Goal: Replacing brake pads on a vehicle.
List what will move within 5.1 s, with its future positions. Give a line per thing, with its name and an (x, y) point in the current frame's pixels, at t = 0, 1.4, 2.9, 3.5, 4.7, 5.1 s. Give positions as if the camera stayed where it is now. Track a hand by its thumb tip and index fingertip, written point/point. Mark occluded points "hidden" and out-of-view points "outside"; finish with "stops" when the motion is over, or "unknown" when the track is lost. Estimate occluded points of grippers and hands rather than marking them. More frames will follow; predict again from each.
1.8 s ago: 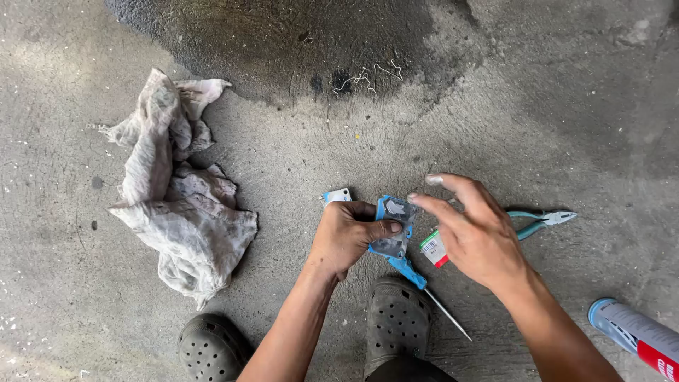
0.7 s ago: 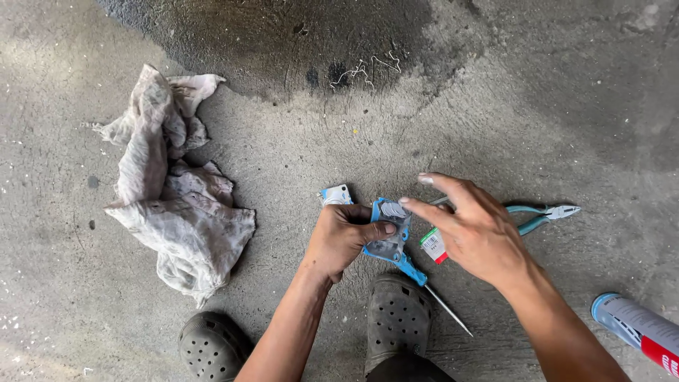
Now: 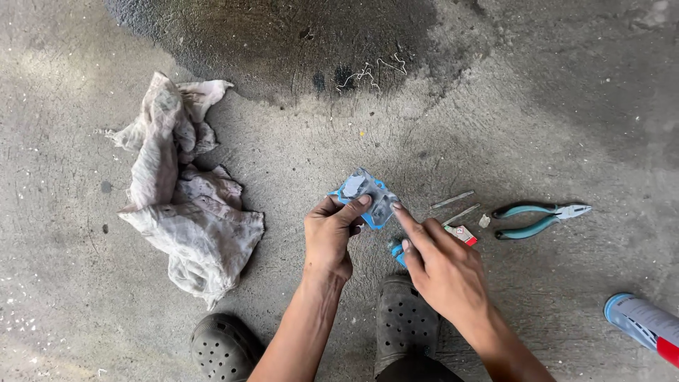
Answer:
blue brake pad with two grease patches: (366, 198) (364, 188) (341, 161) stops
blue brake pad with round grease patch: (339, 196) (339, 196) (339, 196) (339, 219) (336, 218) (329, 217)
left hand: (366, 201)/(357, 204) (364, 187)/(358, 189) (218, 207)/(207, 204) (338, 217)/(324, 225) (339, 212)/(325, 222) (318, 212)/(313, 219)
right hand: (407, 249)/(398, 203) (422, 242)/(410, 204) (399, 218)/(388, 182) (388, 258)/(372, 228) (359, 262)/(358, 225) (345, 241)/(340, 206)

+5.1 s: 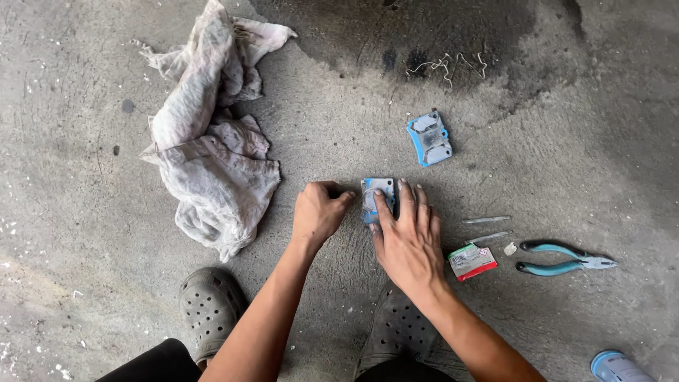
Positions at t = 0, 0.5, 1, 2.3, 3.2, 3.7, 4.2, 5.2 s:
blue brake pad with round grease patch: (378, 199) (373, 198) (372, 200) (374, 200) (362, 242) (362, 242) (362, 242) (401, 221)
dirty white rag: (212, 136) (212, 136) (212, 136) (212, 136) (243, 164) (193, 178) (132, 139) (227, 103)
left hand: (351, 192)/(341, 196) (357, 183)/(347, 191) (354, 184)/(347, 186) (356, 182)/(349, 183) (231, 194)/(242, 183) (85, 225)/(129, 230) outside (329, 59)/(331, 66)
right hand: (373, 228)/(379, 192) (364, 230)/(367, 201) (371, 224)/(373, 190) (377, 223)/(382, 191) (300, 237)/(293, 201) (150, 267)/(146, 256) unknown

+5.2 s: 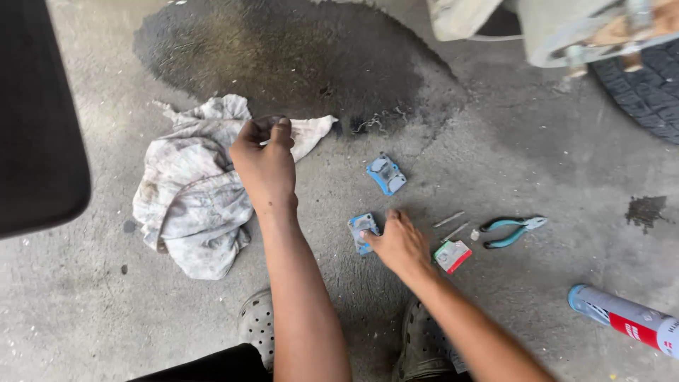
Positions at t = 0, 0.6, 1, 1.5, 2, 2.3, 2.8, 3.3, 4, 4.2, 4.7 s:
blue brake pad with round grease patch: (364, 232) (360, 232) (358, 234) (354, 224) (360, 225) (364, 224) (366, 222) (366, 223) (410, 200) (457, 180) (486, 162)
left hand: (282, 120)/(284, 125) (269, 119)/(273, 125) (268, 122)/(273, 129) (334, 187)/(328, 183) (359, 195)/(343, 193) (363, 199)/(347, 194) (364, 197)/(348, 193) (365, 198)/(353, 192) (371, 188)/(354, 198) (425, 175)/(411, 204) (481, 155)/(487, 175)
right hand: (363, 238)/(389, 216) (345, 257)/(379, 233) (349, 257)/(378, 232) (347, 251)/(381, 231) (350, 247)/(382, 233) (350, 243)/(383, 232) (351, 240)/(383, 229) (350, 241)/(382, 232) (416, 236)/(436, 199) (470, 220)/(494, 183) (508, 221)/(534, 176)

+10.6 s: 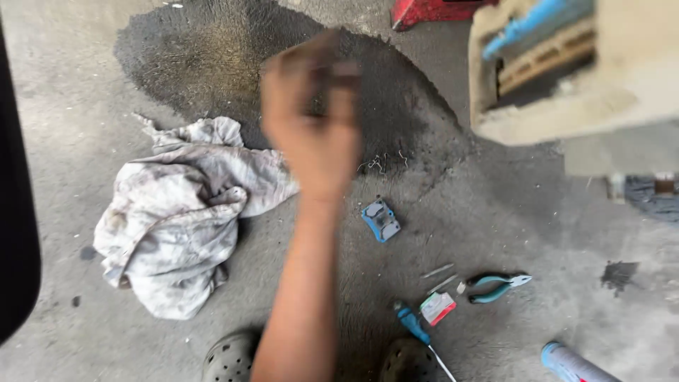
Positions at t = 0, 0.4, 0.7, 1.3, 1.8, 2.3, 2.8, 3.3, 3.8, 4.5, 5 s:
blue brake pad with two grease patches: (380, 220) (380, 220) (380, 220) (380, 220) (366, 217) (365, 214) (375, 221) (403, 236) (424, 264) (391, 112) (463, 108)
dirty white rag: (178, 215) (187, 209) (206, 212) (206, 235) (179, 278) stops
left hand: (348, 65)/(337, 44) (184, 231)/(164, 225) (157, 249)/(173, 220) (176, 226)/(136, 223) (358, 221)/(343, 224) (360, 216)/(346, 218) (361, 218)/(351, 222) (389, 235)/(371, 233) (401, 278)/(417, 234) (390, 150)/(361, 109) (455, 140)/(436, 96)

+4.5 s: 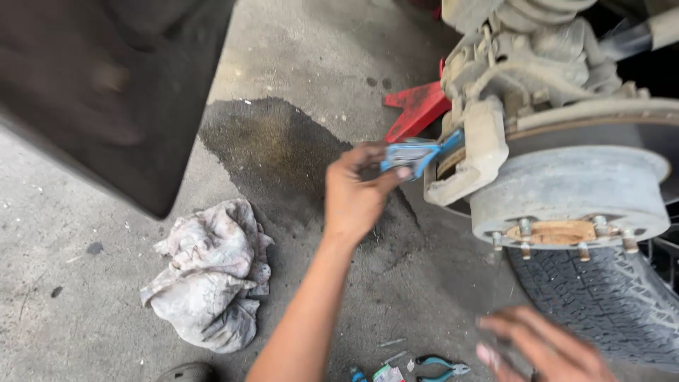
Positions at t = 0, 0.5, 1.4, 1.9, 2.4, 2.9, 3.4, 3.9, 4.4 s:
blue brake pad with two grease patches: (408, 159) (434, 165) (429, 163) (428, 165) (430, 166) (433, 170) (441, 163) (456, 163) (455, 162)
left hand: (406, 175)/(395, 156) (433, 180)/(426, 160) (430, 181)/(420, 164) (429, 182)/(422, 165) (432, 185)/(424, 166) (436, 187)/(426, 169) (436, 181)/(427, 147) (437, 150)/(431, 151) (435, 147)/(430, 143)
right hand: (490, 350)/(487, 324) (492, 355)/(484, 345) (480, 351)/(463, 338) (476, 357)/(459, 342) (456, 343)/(446, 322) (433, 346)/(432, 316) (449, 362)/(445, 328) outside/(452, 343) (460, 379)/(452, 340)

